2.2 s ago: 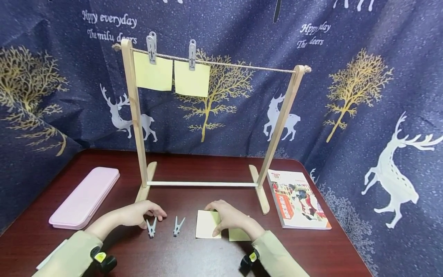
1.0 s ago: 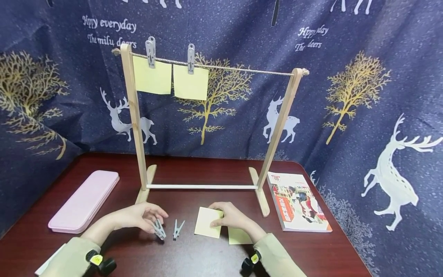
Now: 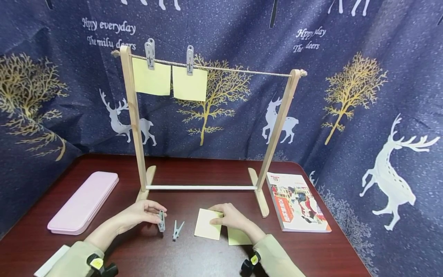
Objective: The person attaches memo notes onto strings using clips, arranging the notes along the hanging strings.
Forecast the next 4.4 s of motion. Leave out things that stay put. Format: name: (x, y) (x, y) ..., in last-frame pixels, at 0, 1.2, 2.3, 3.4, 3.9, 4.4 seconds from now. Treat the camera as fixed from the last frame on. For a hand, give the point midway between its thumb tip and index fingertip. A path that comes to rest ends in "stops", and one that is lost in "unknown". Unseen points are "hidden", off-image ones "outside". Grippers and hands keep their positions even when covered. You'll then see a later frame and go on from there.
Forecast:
gray clothespin clip: (161, 222) (165, 208) (184, 176) (203, 121) (213, 101) (219, 86)
yellow memo note: (209, 224) (209, 220) (215, 190) (221, 146) (224, 123) (227, 104)
left hand: (161, 216) (166, 203) (185, 173) (204, 119) (215, 97) (221, 81)
right hand: (207, 219) (210, 215) (219, 190) (226, 149) (228, 129) (230, 112)

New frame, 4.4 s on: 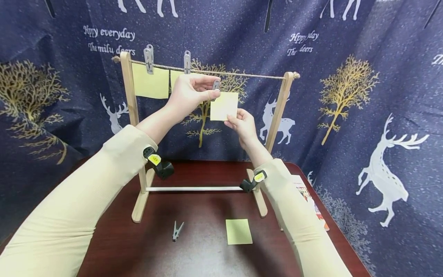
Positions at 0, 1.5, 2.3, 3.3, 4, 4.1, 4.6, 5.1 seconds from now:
gray clothespin clip: (216, 88) (219, 65) (220, 69) stops
yellow memo note: (224, 106) (221, 92) stops
left hand: (218, 84) (223, 50) (224, 55) (224, 59) (224, 61) (224, 60) (224, 60) (216, 55)
right hand: (227, 114) (223, 99) (223, 97) (222, 97) (224, 100) (224, 101) (225, 101) (226, 105)

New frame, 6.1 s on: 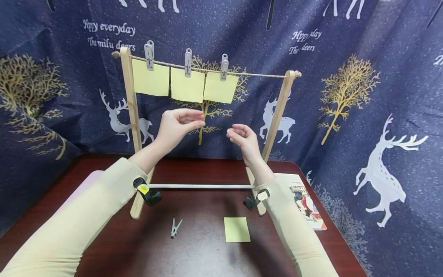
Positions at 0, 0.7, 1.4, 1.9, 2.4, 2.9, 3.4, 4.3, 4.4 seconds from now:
gray clothespin clip: (176, 228) (176, 228) (176, 228) (176, 228) (175, 229) (176, 227) (180, 220) (181, 217) (182, 217)
left hand: (202, 117) (189, 159) (181, 184) (176, 206) (174, 221) (177, 222) (181, 218) stops
right hand: (230, 130) (232, 164) (232, 193) (230, 211) (234, 222) (239, 227) (240, 226) (237, 224) (237, 224)

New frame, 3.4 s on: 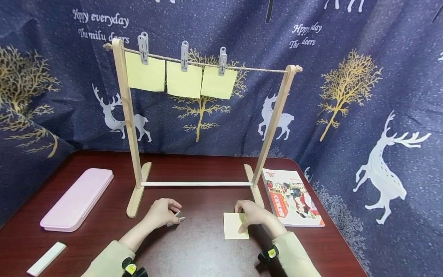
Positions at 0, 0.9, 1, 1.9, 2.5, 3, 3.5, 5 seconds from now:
gray clothespin clip: (177, 220) (179, 216) (179, 216) (185, 213) (188, 209) (192, 207) (199, 197) (226, 135)
yellow memo note: (236, 225) (234, 223) (234, 223) (235, 223) (234, 220) (231, 217) (228, 204) (239, 145)
left hand: (178, 217) (180, 219) (180, 220) (186, 217) (190, 212) (196, 208) (201, 196) (227, 133)
right hand: (238, 225) (235, 223) (235, 222) (235, 220) (235, 215) (235, 212) (233, 200) (243, 147)

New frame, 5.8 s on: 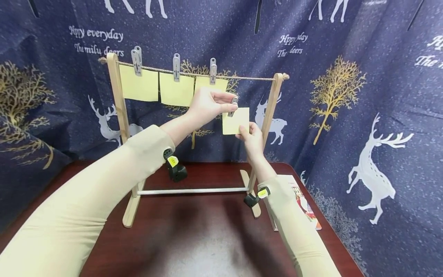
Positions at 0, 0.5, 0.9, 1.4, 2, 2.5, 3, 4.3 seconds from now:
gray clothespin clip: (233, 105) (241, 83) (244, 74) (247, 70) (248, 68) (249, 69) (247, 75) (246, 76)
yellow memo note: (236, 121) (237, 108) (237, 105) (240, 101) (241, 100) stops
left hand: (236, 101) (245, 77) (249, 65) (251, 59) (251, 57) (253, 58) (251, 64) (249, 67)
right hand: (240, 124) (240, 112) (241, 109) (243, 105) (244, 105) stops

